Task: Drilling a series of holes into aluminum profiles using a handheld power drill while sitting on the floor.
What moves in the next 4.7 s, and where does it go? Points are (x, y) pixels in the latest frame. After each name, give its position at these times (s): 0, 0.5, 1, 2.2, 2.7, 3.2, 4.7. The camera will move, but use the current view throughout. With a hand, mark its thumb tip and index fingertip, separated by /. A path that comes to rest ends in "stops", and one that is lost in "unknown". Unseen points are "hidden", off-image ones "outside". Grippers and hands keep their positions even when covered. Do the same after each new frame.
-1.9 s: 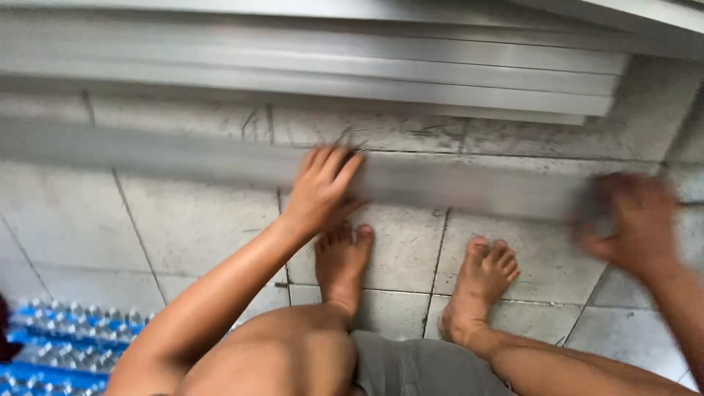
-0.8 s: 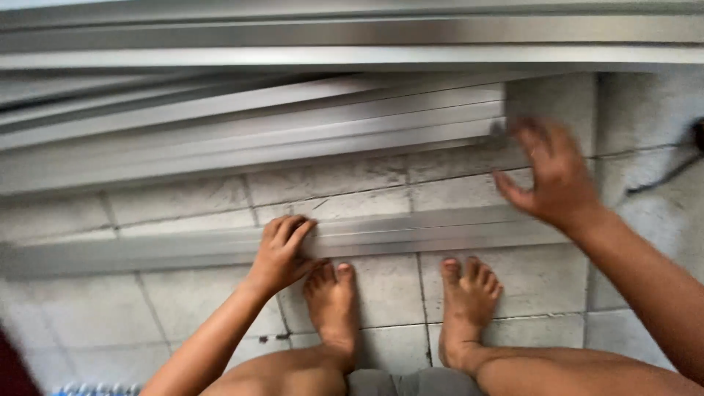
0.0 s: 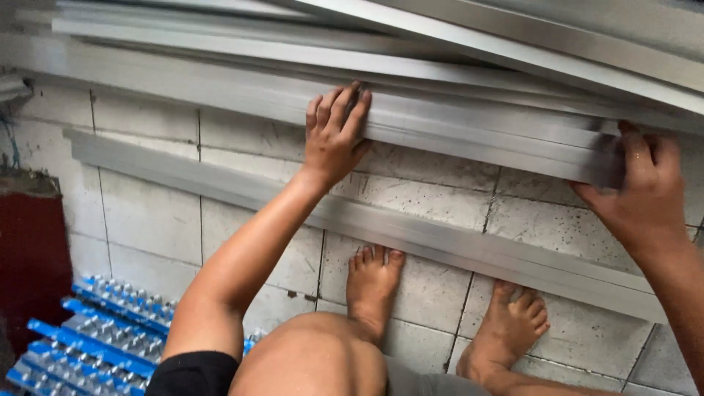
bunch of silver aluminum profiles: (324, 211) (324, 211) (324, 211) (328, 198) (363, 186) (391, 193) (355, 191)
bunch of silver aluminum profiles: (336, 105) (345, 119) (354, 171) (331, 164) (368, 156) (396, 159) (367, 152)
left hand: (368, 139)/(368, 92) (376, 116)/(381, 83) (431, 200)/(429, 159) (377, 228)/(365, 151) (374, 217)/(358, 147) (397, 219)/(382, 156) (394, 211)/(384, 156)

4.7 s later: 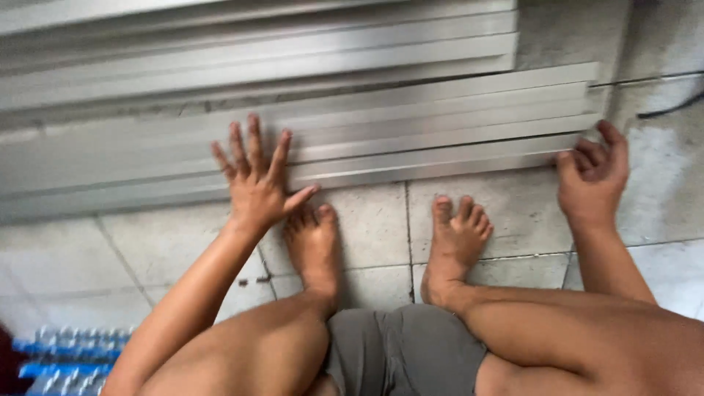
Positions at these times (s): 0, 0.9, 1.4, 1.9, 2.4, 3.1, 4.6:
bunch of silver aluminum profiles: (264, 184) (283, 189) (282, 186) (274, 195) (261, 213) stops
bunch of silver aluminum profiles: (259, 137) (276, 138) (276, 136) (274, 147) (263, 162) (245, 176) (245, 176)
pair of silver aluminum profiles: (242, 79) (242, 79) (242, 79) (242, 79) (240, 79) (240, 121) (240, 147)
left hand: (323, 184)/(288, 131) (317, 192)/(278, 145) (314, 192)/(279, 145) (313, 193)/(279, 147) (334, 188)/(316, 135) (280, 131)/(243, 97) (301, 166)/(275, 121)
right hand: (567, 158)/(600, 125) (595, 144)/(618, 86) (602, 133)/(617, 88) (608, 107)/(613, 57) (502, 57)/(527, 20) (532, 116)/(544, 100) (545, 79)/(560, 68)

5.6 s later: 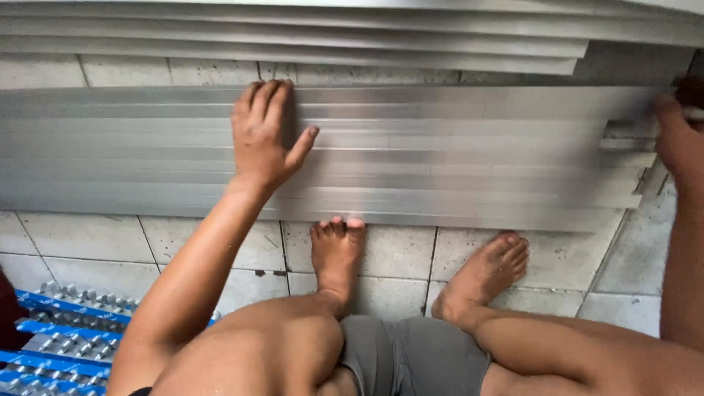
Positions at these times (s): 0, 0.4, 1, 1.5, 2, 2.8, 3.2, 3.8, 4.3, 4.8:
bunch of silver aluminum profiles: (292, 207) (292, 207) (292, 207) (292, 207) (328, 209) (504, 26) stops
bunch of silver aluminum profiles: (292, 168) (292, 168) (310, 172) (302, 181) (335, 174) (434, 16) stops
pair of silver aluminum profiles: (292, 132) (298, 137) (306, 136) (299, 144) (331, 142) outside stops
left hand: (316, 124)/(288, 82) (294, 131)/(237, 85) (368, 158)/(317, 99) (451, 221)/(441, 143) (394, 211)/(380, 149) (398, 190)/(398, 199) (388, 235)/(386, 230) outside outside unknown
right hand: (669, 98)/(674, 93) (702, 122)/outside (682, 151)/(696, 97) (652, 152)/(665, 98) (623, 208)/(653, 153) (553, 199)/(560, 191) (576, 233)/(589, 232) (576, 323)/(583, 316) outside unknown

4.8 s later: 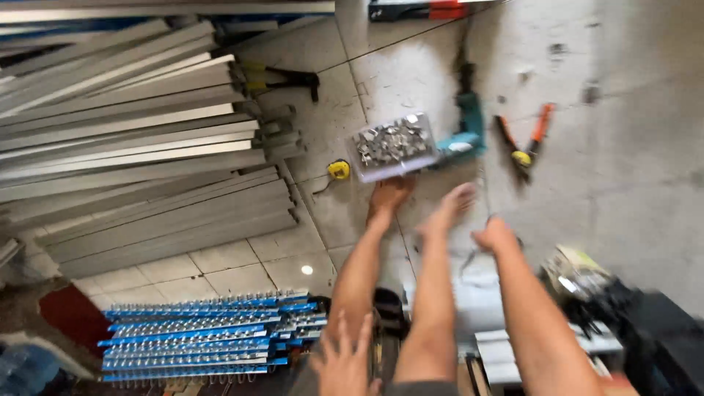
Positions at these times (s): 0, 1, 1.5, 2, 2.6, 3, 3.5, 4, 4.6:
teal corded power drill: (464, 134) (510, 235) (555, 111) (343, 258) (240, 304) (281, 206) (278, 200) (297, 208) (384, 184)
left hand: (376, 385)/(368, 316) (372, 274)/(365, 252) (495, 258)/(456, 145) (214, 251)/(223, 249) (126, 287)/(145, 308) (199, 103)/(198, 132) (200, 65)/(176, 106) (281, 130)/(252, 155) (387, 125)/(384, 139)
right hand: (477, 236)/(491, 229) (527, 192)/(534, 198) (533, 175)/(513, 189) (406, 358)/(343, 259) (253, 307)/(235, 310) (340, 250)/(298, 212) (357, 253)/(333, 216) (387, 289)/(365, 259) (416, 222)/(413, 193)

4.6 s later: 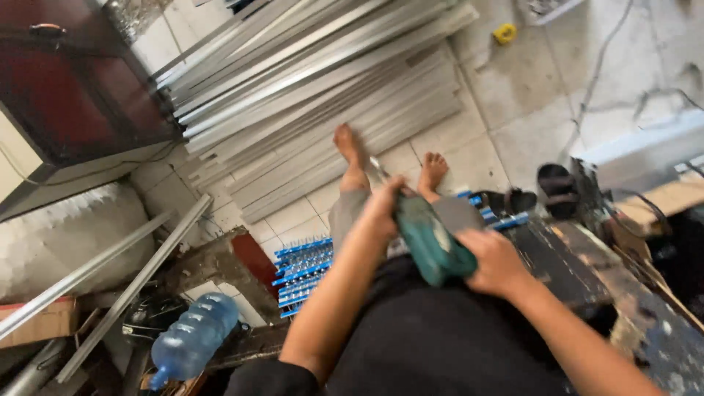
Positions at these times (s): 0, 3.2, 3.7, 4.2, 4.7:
teal corded power drill: (429, 240) hidden (449, 151) (463, 189) (425, 221)
left hand: (404, 176)/(405, 189) (384, 172)/(395, 126) (356, 125)/(359, 129) (426, 171)/(442, 182) (424, 198)/(430, 203)

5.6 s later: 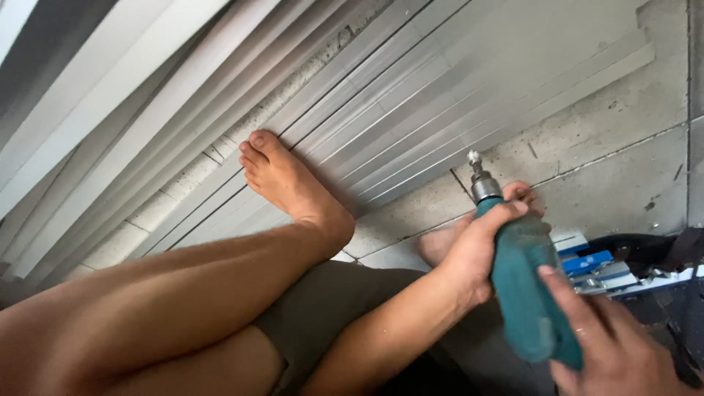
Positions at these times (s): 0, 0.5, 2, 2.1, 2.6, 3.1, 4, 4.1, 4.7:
teal corded power drill: (528, 284) (523, 285) (522, 280) (525, 278) (521, 271) (522, 270) (528, 273) (535, 270) (540, 292)
left hand: (516, 211)/(523, 199) (503, 210)/(523, 187) (493, 208)/(516, 187) (497, 207)/(519, 198) (495, 202)/(515, 189) (493, 198)/(518, 192) (499, 201)/(506, 190) (505, 199)/(509, 184) (530, 200)/(525, 217)
right hand: (563, 363)/(546, 276) (574, 347)/(528, 274) (568, 341)/(530, 269) (567, 343)/(532, 271) (574, 334)/(529, 264) (577, 334)/(527, 254) (566, 333)/(538, 264) (578, 331)/(548, 258) (543, 354)/(539, 298)

